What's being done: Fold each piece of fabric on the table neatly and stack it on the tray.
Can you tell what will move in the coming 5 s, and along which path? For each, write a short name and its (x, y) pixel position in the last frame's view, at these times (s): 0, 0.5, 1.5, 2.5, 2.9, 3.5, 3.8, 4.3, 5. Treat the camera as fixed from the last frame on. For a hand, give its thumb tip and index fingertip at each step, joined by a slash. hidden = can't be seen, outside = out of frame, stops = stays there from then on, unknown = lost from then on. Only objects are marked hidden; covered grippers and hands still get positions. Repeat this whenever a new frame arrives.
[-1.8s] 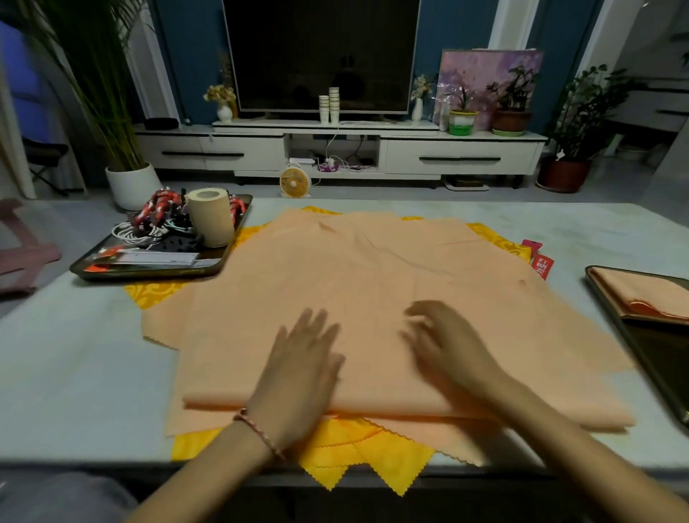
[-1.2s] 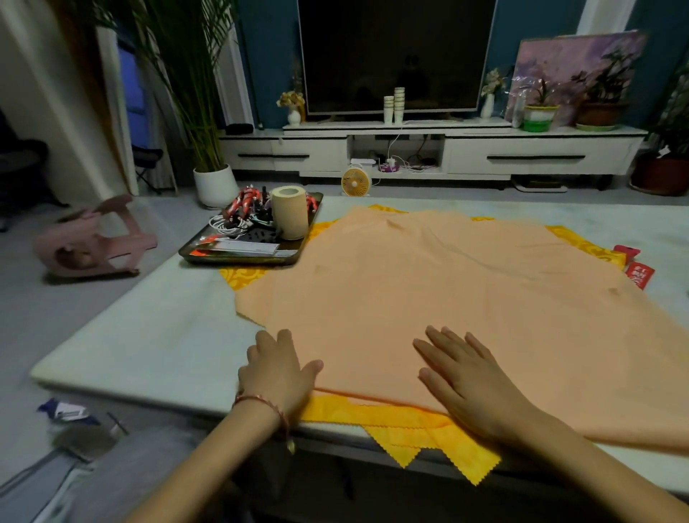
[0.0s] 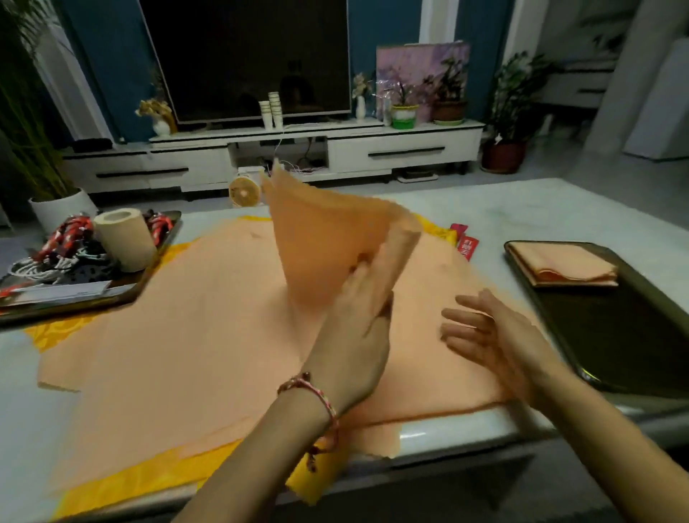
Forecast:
peach cloth with scalloped edges: (371, 302) (395, 338) (394, 333) (400, 344) (403, 342) (406, 335) (407, 335) (389, 329) (396, 299)
left hand: (375, 290)/(388, 247) (454, 389)/(460, 336) (414, 401)/(412, 369) (348, 293)/(348, 294) unknown
right hand: (468, 293)/(444, 303) (468, 335)/(472, 325) (448, 349)/(442, 318) (445, 288)/(447, 276) (435, 263)/(454, 276) (465, 283)/(475, 264) (456, 299)/(474, 282) (444, 306)/(466, 317) (464, 299)/(450, 295)

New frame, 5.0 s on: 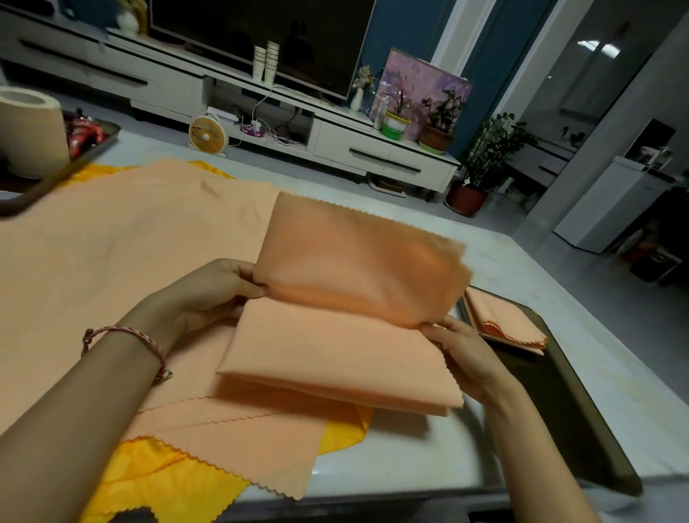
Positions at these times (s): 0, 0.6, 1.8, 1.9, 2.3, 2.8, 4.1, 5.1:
peach cloth with scalloped edges: (350, 313) (338, 353) (360, 337) (358, 341) (339, 347) (330, 343) (507, 315) (506, 311)
peach cloth with scalloped edges: (140, 259) (140, 259) (140, 259) (140, 259) (140, 259) (140, 259) (140, 259) (195, 301)
left hand: (263, 300)/(283, 295) (276, 312)/(281, 276) (259, 229)/(330, 286) (308, 258)/(343, 311) (312, 311)/(323, 316) (308, 272)/(332, 299) (419, 344)/(416, 321) (299, 379)/(299, 330)
right hand: (416, 332)/(405, 324) (434, 333)/(408, 328) (363, 304)/(358, 310) (366, 302)/(361, 308) (368, 320)/(356, 326) (388, 339)/(376, 335) (547, 332)/(559, 326) (308, 362)/(313, 329)

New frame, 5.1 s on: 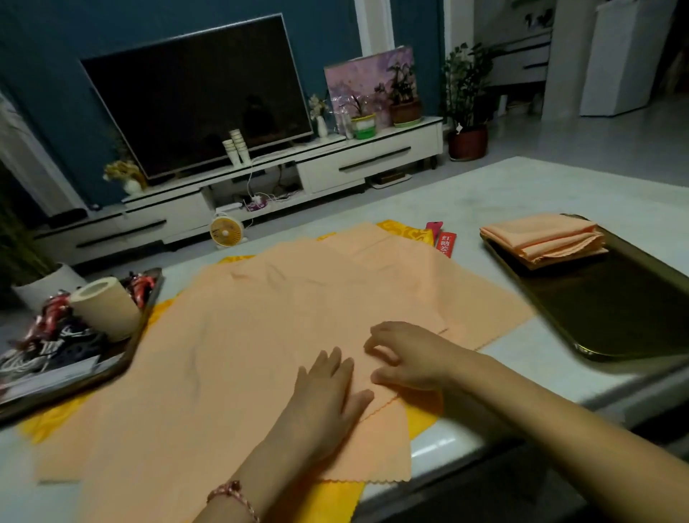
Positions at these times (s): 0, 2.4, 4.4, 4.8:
peach cloth with scalloped edges: (253, 367) outside (240, 420) (254, 413)
left hand: (367, 387)/(351, 348) outside (115, 427)/(109, 449) (110, 428)/(107, 461)
right hand: (368, 369)/(361, 341) (423, 384)/(423, 363) (276, 372)/(278, 339) (383, 313)/(393, 287)

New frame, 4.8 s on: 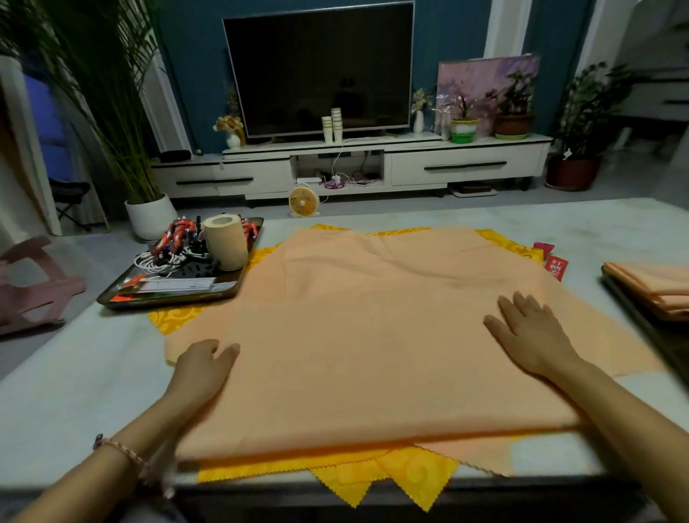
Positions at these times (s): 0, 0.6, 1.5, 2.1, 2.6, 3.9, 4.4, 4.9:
peach cloth with scalloped edges: (371, 367) (475, 342) (490, 354) (480, 345) (474, 355) (466, 356) (466, 350) (523, 393)
left hand: (233, 340)/(226, 365) (463, 235)/(469, 242) (415, 452)/(456, 397) (441, 399)/(441, 383) (419, 462)/(430, 397) (445, 446)/(431, 405) unknown
right hand: (487, 318)/(499, 296) (554, 327)/(544, 333) (572, 343)/(595, 357) (552, 337)/(561, 348) (564, 349)/(559, 331) (510, 399)/(504, 387) (528, 409)/(509, 392) (569, 421)/(578, 418)

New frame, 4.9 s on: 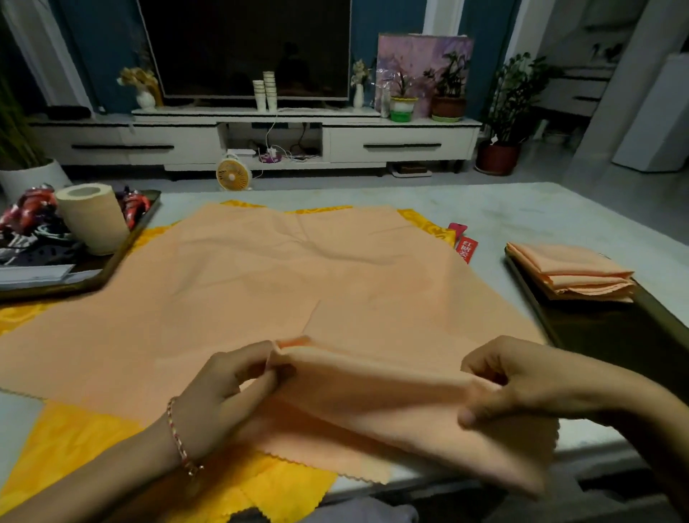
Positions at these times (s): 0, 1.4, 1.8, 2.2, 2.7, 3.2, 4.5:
peach cloth with scalloped edges: (404, 394) (403, 372) (387, 352) (424, 352) (432, 349) (450, 332) (581, 231)
left hand: (288, 368)/(307, 369) (326, 317)/(299, 327) unknown
right hand: (448, 420)/(460, 412) (343, 343)/(355, 304) (426, 313)/(447, 274) (421, 304)/(422, 309) (453, 317)/(445, 316) (476, 277)/(468, 273) (618, 223)/(620, 211)

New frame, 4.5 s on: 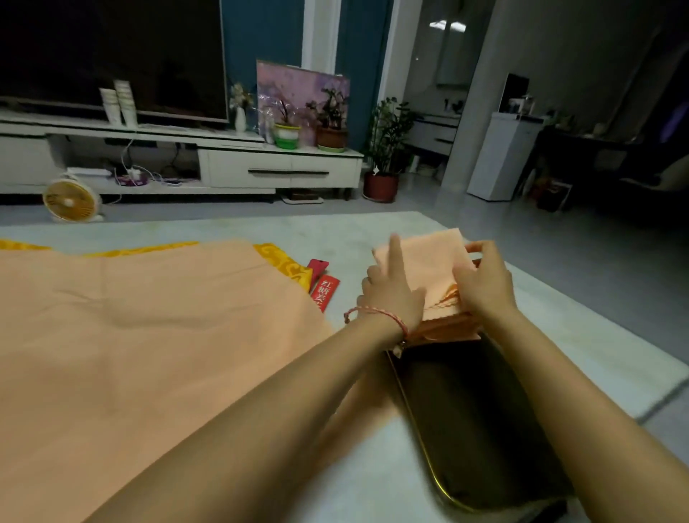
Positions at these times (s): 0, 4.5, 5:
peach cloth with scalloped edges: (428, 270) (430, 298) (430, 298)
peach cloth with scalloped edges: (140, 350) hidden (183, 445)
right hand: (461, 260)/(461, 247) (221, 391)/(217, 394) (270, 363)/(291, 391)

